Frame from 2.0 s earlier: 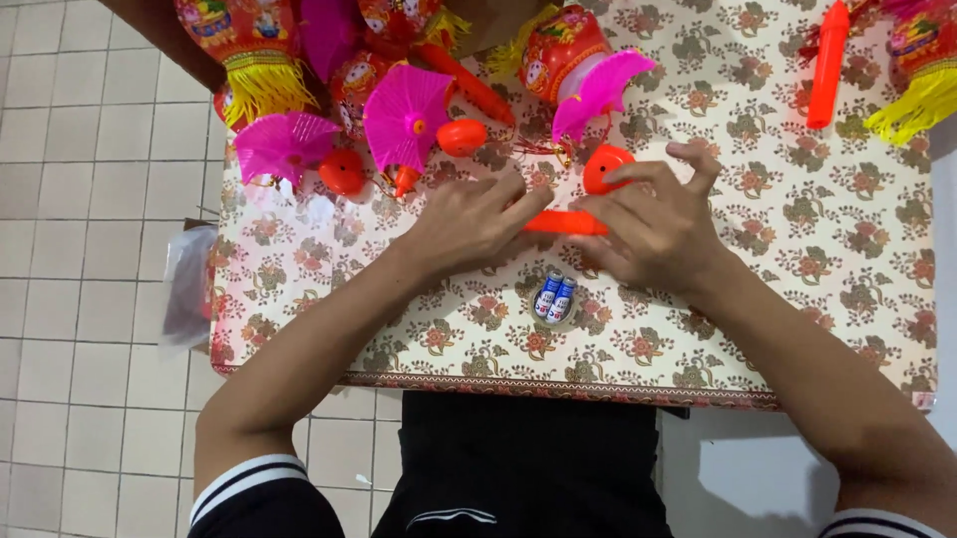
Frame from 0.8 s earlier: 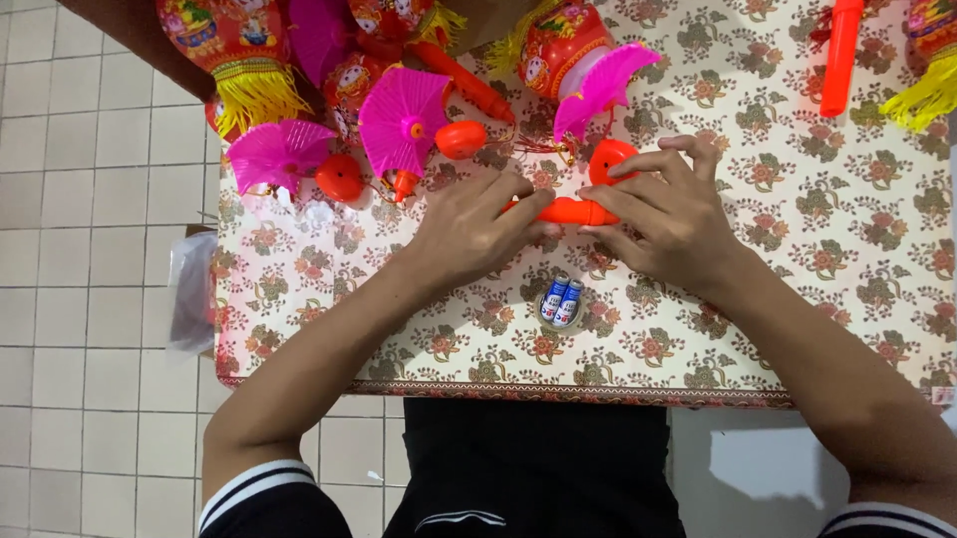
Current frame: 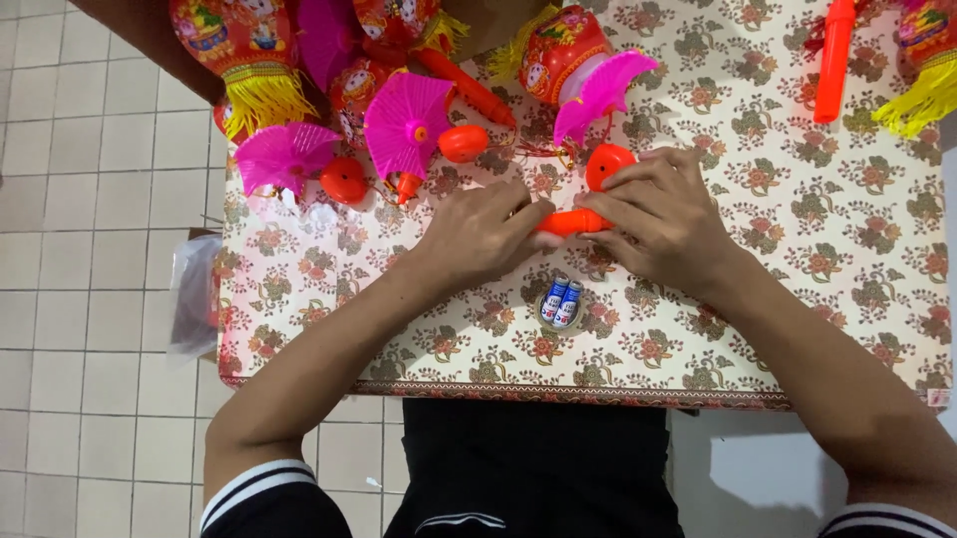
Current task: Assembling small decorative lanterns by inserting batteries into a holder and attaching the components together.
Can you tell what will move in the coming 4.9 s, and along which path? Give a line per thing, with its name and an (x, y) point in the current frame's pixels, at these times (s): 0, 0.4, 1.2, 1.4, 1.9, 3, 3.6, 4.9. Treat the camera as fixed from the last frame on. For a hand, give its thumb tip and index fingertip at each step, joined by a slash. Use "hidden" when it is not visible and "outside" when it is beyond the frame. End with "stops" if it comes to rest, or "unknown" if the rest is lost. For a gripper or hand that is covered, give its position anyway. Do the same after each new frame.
orange tube battery handle: (555, 223) (555, 220) (556, 221) (556, 223) (546, 231) (529, 206) (535, 207) (550, 229)
small orange handle cap: (597, 221) (596, 224) (591, 225) (592, 225) (589, 229) (615, 248) (649, 219) (649, 219)
blue and white AA battery: (568, 305) (568, 305) (568, 305) (568, 305) (568, 305) (568, 305) (567, 307) (588, 257)
left hand: (556, 244)/(543, 209) (559, 234)/(549, 205) (562, 237)/(552, 207) (561, 235)/(543, 211) (554, 247)/(546, 211) (543, 215)/(538, 186) (549, 228)/(545, 193) (556, 244)/(562, 212)
right hand: (583, 229)/(585, 203) (581, 236)/(584, 206) (578, 234)/(578, 204) (579, 235)/(578, 205) (578, 238)/(578, 211) (579, 241)/(574, 216) (551, 299)/(552, 279) (592, 271)/(590, 250)

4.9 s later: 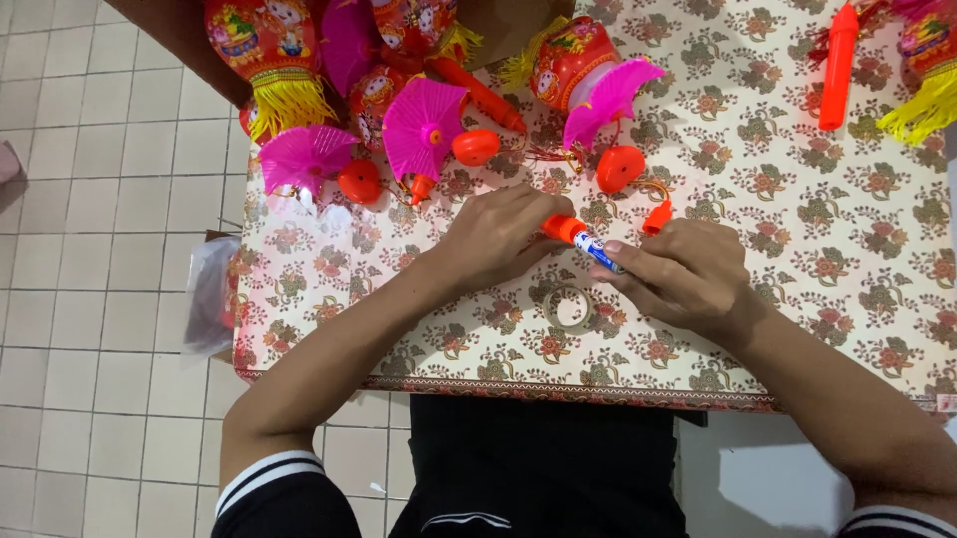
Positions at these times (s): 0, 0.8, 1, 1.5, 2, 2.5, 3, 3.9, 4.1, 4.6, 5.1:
orange tube battery handle: (559, 227) (564, 232) (565, 232) (559, 206) (562, 221) (559, 235) (557, 229) (547, 227) (547, 229) (554, 221) (560, 232)
small orange handle cap: (656, 218) (656, 218) (656, 218) (658, 211) (615, 221) (592, 236) (592, 228) (597, 223) (597, 224) (598, 219) (586, 231)
left hand: (565, 242)/(571, 211) (567, 244)/(576, 216) (570, 245)/(576, 217) (548, 210)/(582, 175) (568, 237)/(583, 211) (567, 246)/(570, 229) (574, 250)/(573, 213) (557, 250)/(549, 202) (569, 263)/(565, 194) (558, 233)/(562, 202) (563, 233)/(559, 225)
right hand: (600, 265)/(599, 244) (593, 261)/(611, 237) (604, 273)/(640, 270) (635, 219)/(625, 204) (615, 242)/(610, 213) (592, 251)/(587, 234) (591, 245)/(591, 233) (592, 236)/(594, 221) (590, 234)/(591, 221) (593, 232)/(595, 216) (583, 242)/(586, 227)

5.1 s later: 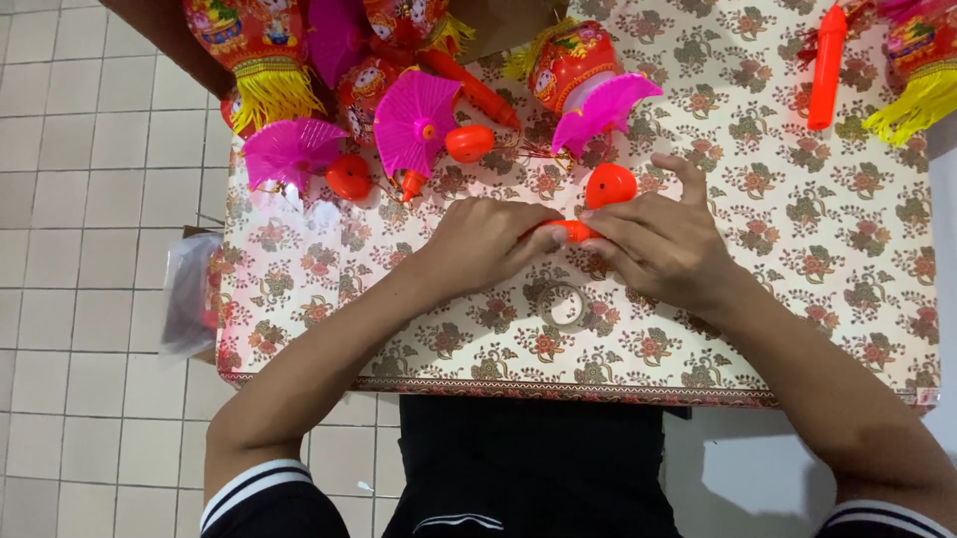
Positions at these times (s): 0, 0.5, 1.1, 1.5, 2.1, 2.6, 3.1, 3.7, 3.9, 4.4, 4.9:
orange tube battery handle: (558, 230) (560, 223) (543, 227) (543, 227) (548, 231) (546, 236) (549, 233) (520, 183) (475, 130) (554, 246) (503, 149)
red lantern with pink umbrella top: (582, 79) (582, 79) (582, 79) (582, 79) (582, 79) (582, 79) (582, 79) (596, 128) (574, 141) (590, 184) (653, 169)
small orange handle cap: (585, 230) (584, 222) (588, 223) (587, 224) (586, 230) (591, 231) (590, 233) (566, 187) (482, 101) (585, 239) (515, 106)
left hand: (562, 232)/(556, 223) (555, 223)/(553, 212) (561, 244)/(554, 207) (567, 245)/(540, 225) (558, 236)/(540, 243) (575, 259)/(550, 232) (569, 250)/(549, 235) (512, 196)/(520, 164) (452, 155)/(483, 119) (536, 225)/(570, 246) (514, 172)/(511, 124)
right hand: (581, 241)/(584, 226) (584, 233)/(588, 215) (580, 237)/(583, 209) (575, 239)/(581, 212) (577, 243)/(582, 214) (583, 240)/(589, 216) (584, 238)/(598, 222) (701, 240)/(680, 175) (638, 210)/(651, 143) (588, 224)/(605, 147) (706, 163)/(655, 145)

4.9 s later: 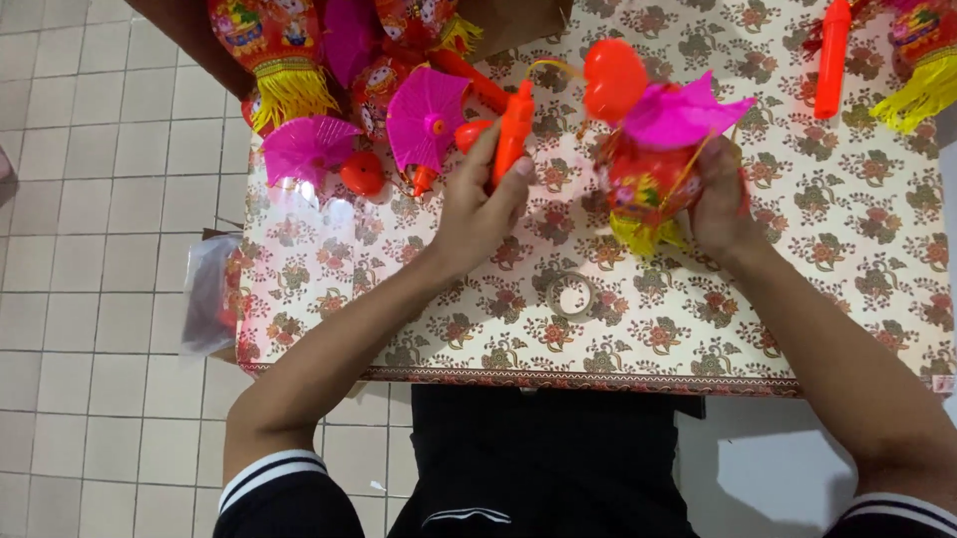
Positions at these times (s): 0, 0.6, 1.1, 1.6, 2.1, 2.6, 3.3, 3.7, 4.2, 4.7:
orange tube battery handle: (510, 143) (516, 132) (529, 144) (526, 139) (527, 137) (533, 145) (534, 146) (539, 182) (553, 215) (558, 235)
red lantern with pink umbrella top: (658, 161) (654, 161) (660, 146) (662, 143) (658, 138) (666, 131) (668, 128) (673, 112) (636, 111) (631, 119)
small orange handle cap: (522, 102) (530, 107) (544, 120) (535, 121) (541, 112) (548, 120) (549, 123) (569, 160) (588, 207) (590, 232)
left hand: (521, 165)/(517, 120) (505, 146)/(529, 130) (509, 151)/(544, 139) (519, 149)/(538, 153) (527, 156)/(540, 137) (532, 157)/(544, 164) (533, 160)/(539, 172) (547, 194)/(555, 183) (567, 229)/(551, 211) (571, 252)/(559, 226)
right hand: (709, 154)/(659, 138) (713, 141)/(670, 117) (709, 154)/(674, 112) (626, 196)/(702, 102) (667, 146)/(679, 100) (639, 160)/(692, 95) (640, 156)/(700, 87) (634, 152)/(711, 56) (658, 159)/(680, 61) (654, 165)/(690, 96)

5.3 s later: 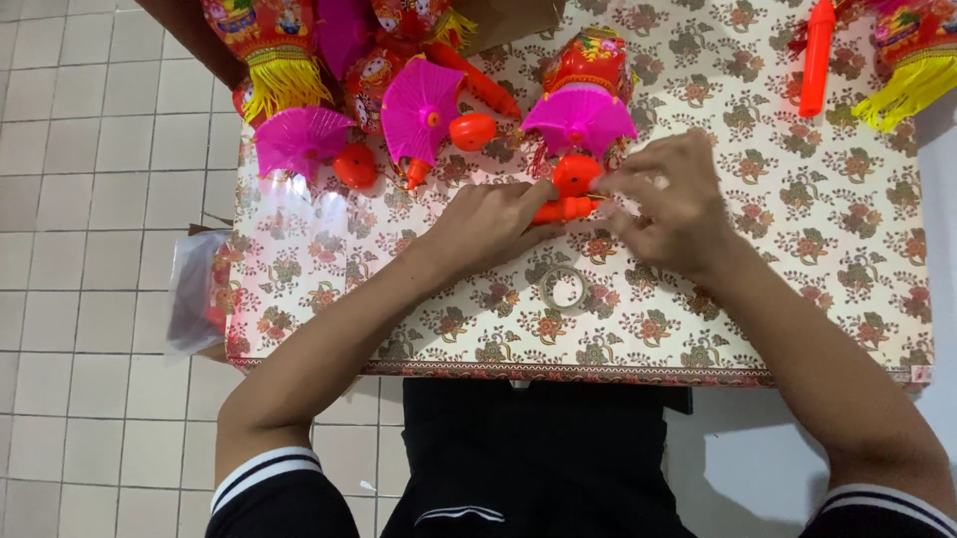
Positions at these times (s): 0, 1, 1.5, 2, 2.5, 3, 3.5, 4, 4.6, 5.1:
left hand: (552, 234)/(550, 201) (561, 236)/(565, 213) (566, 231)/(561, 198) (569, 250)/(561, 201) (561, 226)/(556, 202) (566, 230)/(562, 200) (564, 260)/(562, 206) (562, 228)/(552, 206) (563, 223)/(556, 203) (561, 231)/(554, 209)
right hand: (603, 206)/(604, 187) (576, 223)/(587, 210) (569, 227)/(595, 197) (571, 232)/(589, 207) (577, 217)/(590, 197) (579, 216)/(588, 197) (581, 224)/(592, 204) (580, 220)/(587, 201) (590, 215)/(586, 199) (582, 220)/(581, 200)

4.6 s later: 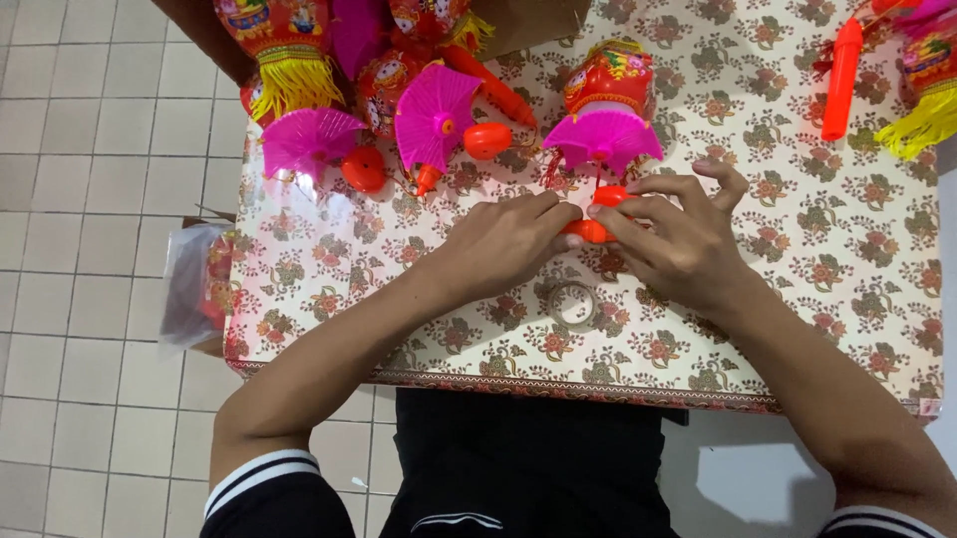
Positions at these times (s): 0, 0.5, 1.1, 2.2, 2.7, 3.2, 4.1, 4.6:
orange tube battery handle: (574, 230) (572, 232) (558, 212) (548, 211) (574, 237) (539, 211) (561, 205) (565, 213)
small orange handle cap: (598, 232) (597, 232) (599, 219) hidden hidden hidden (658, 244) hidden
blue and white AA battery: hidden hidden (577, 211) (582, 301) (573, 301) stops
blue and white AA battery: hidden hidden hidden hidden (604, 239) (605, 258) (606, 293) (583, 302)
left hand: (580, 243)/(572, 220) (577, 251)/(570, 226) (566, 209)/(574, 201) (566, 213)/(575, 193) (580, 246)/(585, 223) (569, 237)/(586, 237) (563, 203)/(552, 193) (563, 213)/(549, 202)
right hand: (606, 233)/(603, 217) (598, 238)/(598, 218) (604, 219)/(599, 198) (593, 296)/(605, 279) (587, 247)/(600, 232) (583, 241)/(599, 234) (631, 308)/(623, 290) (599, 307)/(590, 281)

